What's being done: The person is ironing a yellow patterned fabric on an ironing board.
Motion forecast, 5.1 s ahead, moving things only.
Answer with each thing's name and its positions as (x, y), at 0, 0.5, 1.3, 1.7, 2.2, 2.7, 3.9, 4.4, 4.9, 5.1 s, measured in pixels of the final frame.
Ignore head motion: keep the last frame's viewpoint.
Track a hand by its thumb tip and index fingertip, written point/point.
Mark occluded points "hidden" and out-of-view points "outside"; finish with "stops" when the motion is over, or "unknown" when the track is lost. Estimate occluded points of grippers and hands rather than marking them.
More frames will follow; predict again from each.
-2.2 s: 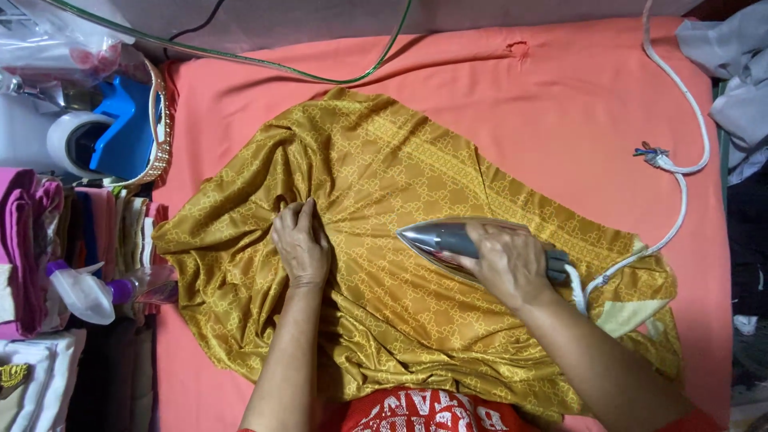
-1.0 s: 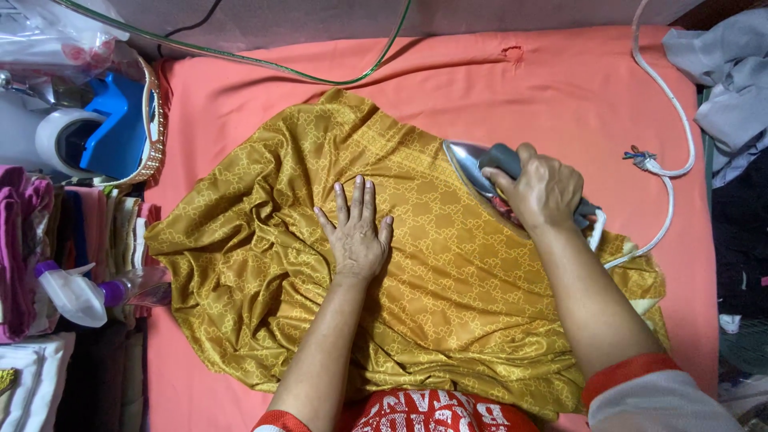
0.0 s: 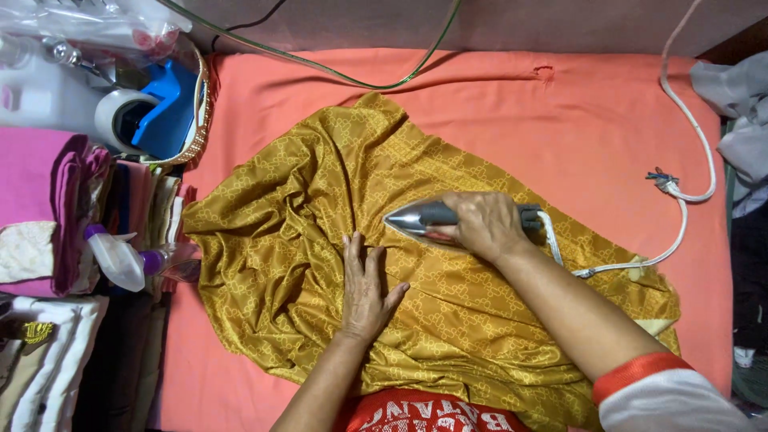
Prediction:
grey electric iron: (460, 222) (556, 141) (558, 129) (558, 129) (554, 131) (601, 132) (556, 285) (542, 221) (534, 182) (508, 235)
yellow patterned fabric: (402, 270) (393, 261) (421, 272) (441, 291) (439, 269) (442, 251) (439, 263) (450, 265) (438, 255) (437, 253)
left hand: (408, 284)/(379, 243) (403, 288)/(399, 280) (516, 366)/(519, 361) (440, 229)/(449, 218) (433, 142)/(429, 132) (454, 309)/(462, 278) (448, 198)/(451, 164) (428, 195)/(446, 157) (479, 354)/(496, 318) (453, 290)/(447, 283)
right hand: (431, 232)/(440, 202) (528, 131)/(563, 100) (603, 262)/(580, 250) (656, 265)/(651, 253) (536, 126)/(566, 89) (596, 105)/(639, 97) (531, 292)/(555, 274) (517, 209)/(544, 201) (507, 174)/(540, 161) (483, 230)/(487, 203)

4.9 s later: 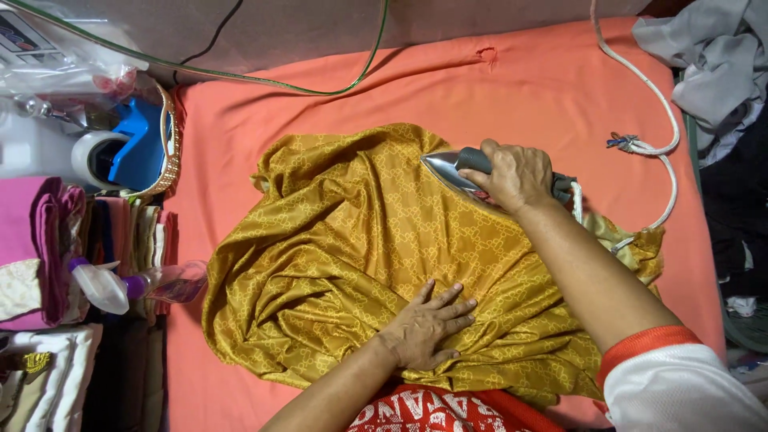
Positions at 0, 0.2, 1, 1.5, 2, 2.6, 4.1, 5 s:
grey electric iron: (494, 179) (476, 235) (453, 217) (408, 212) (412, 216) (453, 243) (391, 257) (499, 139)
yellow patterned fabric: (408, 264) (406, 262) (392, 273) (383, 274) (368, 258) (376, 258) (353, 245) (378, 252)
left hand: (458, 357)/(472, 319) (425, 297)/(421, 290) (352, 277)/(308, 236) (265, 183)/(245, 162) (235, 129)/(215, 106) (388, 314)/(382, 301) (296, 264)/(263, 239) (301, 275)/(280, 243)
right hand: (460, 175)/(490, 158) (444, 234)/(446, 207) (419, 225)/(431, 204) (373, 217)/(388, 195) (375, 221)/(399, 200) (417, 249)/(437, 221) (365, 269)/(363, 246) (464, 133)/(492, 111)

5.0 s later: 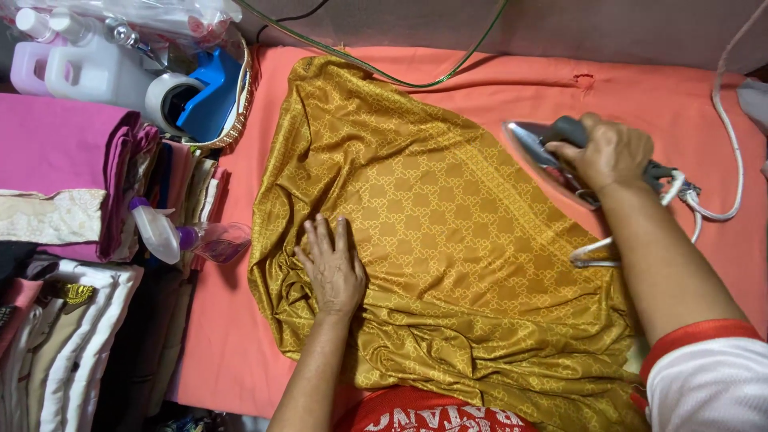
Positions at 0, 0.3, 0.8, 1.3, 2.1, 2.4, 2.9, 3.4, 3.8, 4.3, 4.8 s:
grey electric iron: (576, 162) (610, 155) (607, 152) (607, 152) (583, 186) (538, 286) (513, 257) (489, 232) (464, 180) (441, 223) (396, 248)
yellow patterned fabric: (432, 246) (428, 244) (437, 269) (467, 288) (458, 289) (450, 302) (456, 293) (457, 296) (449, 290) (444, 290) (452, 282)
left hand: (349, 251)/(338, 215) (389, 257)/(387, 249) (463, 307)/(459, 304) (447, 295)/(438, 284) (418, 235)/(412, 203) (410, 178)/(389, 149) (402, 141)/(395, 137) (367, 176)/(355, 180) (344, 236)/(337, 239) (319, 279)/(309, 273) (297, 253)/(294, 248)
right hand: (547, 149)/(581, 134) (546, 154)/(559, 116) (528, 233)/(512, 219) (595, 252)/(594, 236) (555, 166)/(595, 153) (491, 282)/(513, 260) (476, 254)/(501, 241) (444, 235)/(476, 224) (426, 176)/(455, 162) (410, 229)/(434, 211) (377, 259)/(388, 241)

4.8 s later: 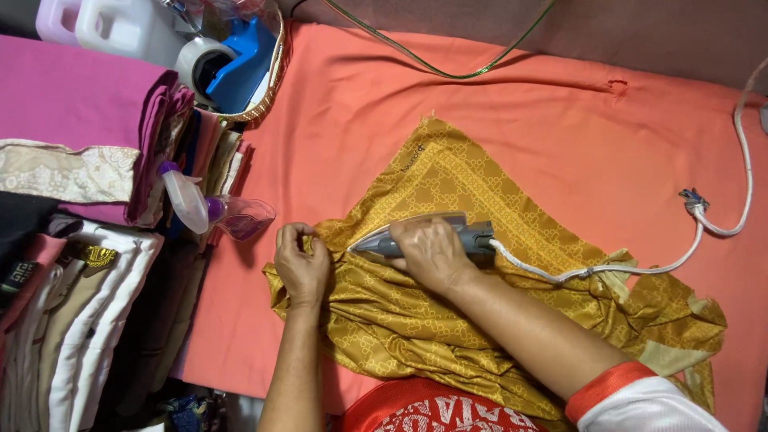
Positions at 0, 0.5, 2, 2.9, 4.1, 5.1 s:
grey electric iron: (422, 242) (487, 165) (767, 181) stops
yellow patterned fabric: (468, 282) (456, 279) (493, 308) (582, 159) (541, 160) (488, 252)
left hand: (313, 241)/(310, 234) (353, 249)/(337, 233) (430, 309)/(419, 270) (490, 84)/(466, 56) (418, 162)/(404, 131) (470, 382)/(462, 343)
right hand: (393, 253)/(406, 235) (450, 156)/(478, 138) (550, 375)/(568, 319) (756, 118)/outside (642, 234)/(666, 193) (579, 338)/(585, 339)

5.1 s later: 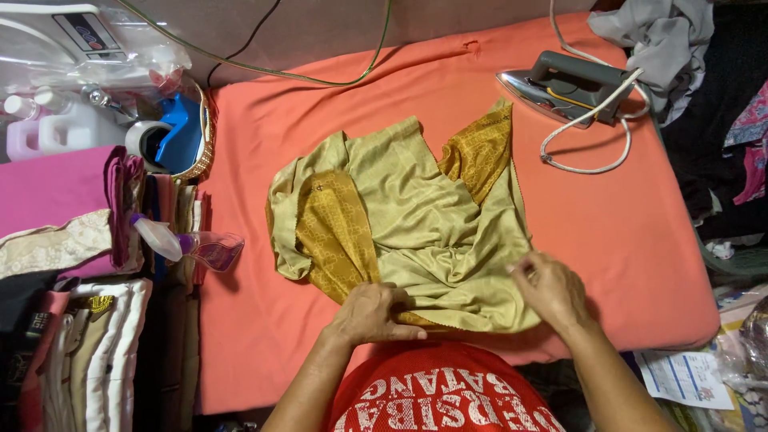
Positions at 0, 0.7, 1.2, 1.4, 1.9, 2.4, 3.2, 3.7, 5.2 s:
yellow patterned fabric: (402, 228) (450, 227) (448, 227) (452, 231) (431, 217) (435, 219) (445, 227) (441, 228) (403, 212)
left hand: (419, 339)/(406, 311) (418, 183)/(424, 176) (422, 241)/(429, 222) (418, 255)/(423, 243) (376, 280)/(369, 276) (411, 323)/(413, 317) (410, 292)/(413, 280) (369, 256)/(362, 246) (400, 275)/(394, 259)
right hand: (509, 272)/(522, 273) (627, 272)/(643, 277) (632, 276)/(648, 281) (663, 253)/(684, 255) (679, 225)/(706, 223) (498, 275)/(490, 262) (546, 353)/(544, 334) (593, 230)/(601, 233) (457, 298)/(460, 295)

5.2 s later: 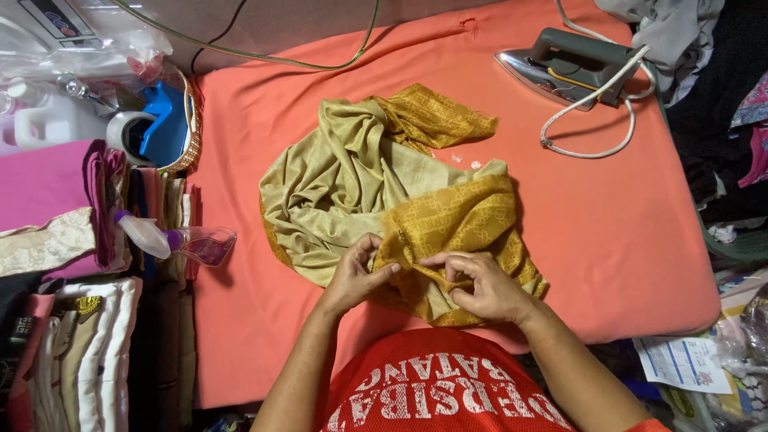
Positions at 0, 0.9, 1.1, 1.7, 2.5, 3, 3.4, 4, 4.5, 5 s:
yellow patterned fabric: (396, 204) (393, 205) (393, 204) (394, 200) (396, 202) (392, 213) (369, 192) (394, 189) (399, 180) (396, 182)
left hand: (397, 268)/(390, 252) (399, 262)/(397, 256) (400, 263)/(402, 257) (422, 260)/(414, 253) (420, 272)/(423, 242) (350, 176)/(346, 171) (208, 121)/(203, 118) (265, 163)/(257, 160) (463, 240)/(447, 233) (462, 247)/(456, 228)
right hand: (455, 290)/(458, 286) (445, 258)/(440, 242) (444, 240)/(450, 241) (439, 251)/(433, 247) (430, 269)/(426, 263) (454, 228)/(451, 206) (511, 194)/(505, 179) (614, 181)/(613, 169) (457, 260)/(455, 213) (466, 249)/(467, 232)

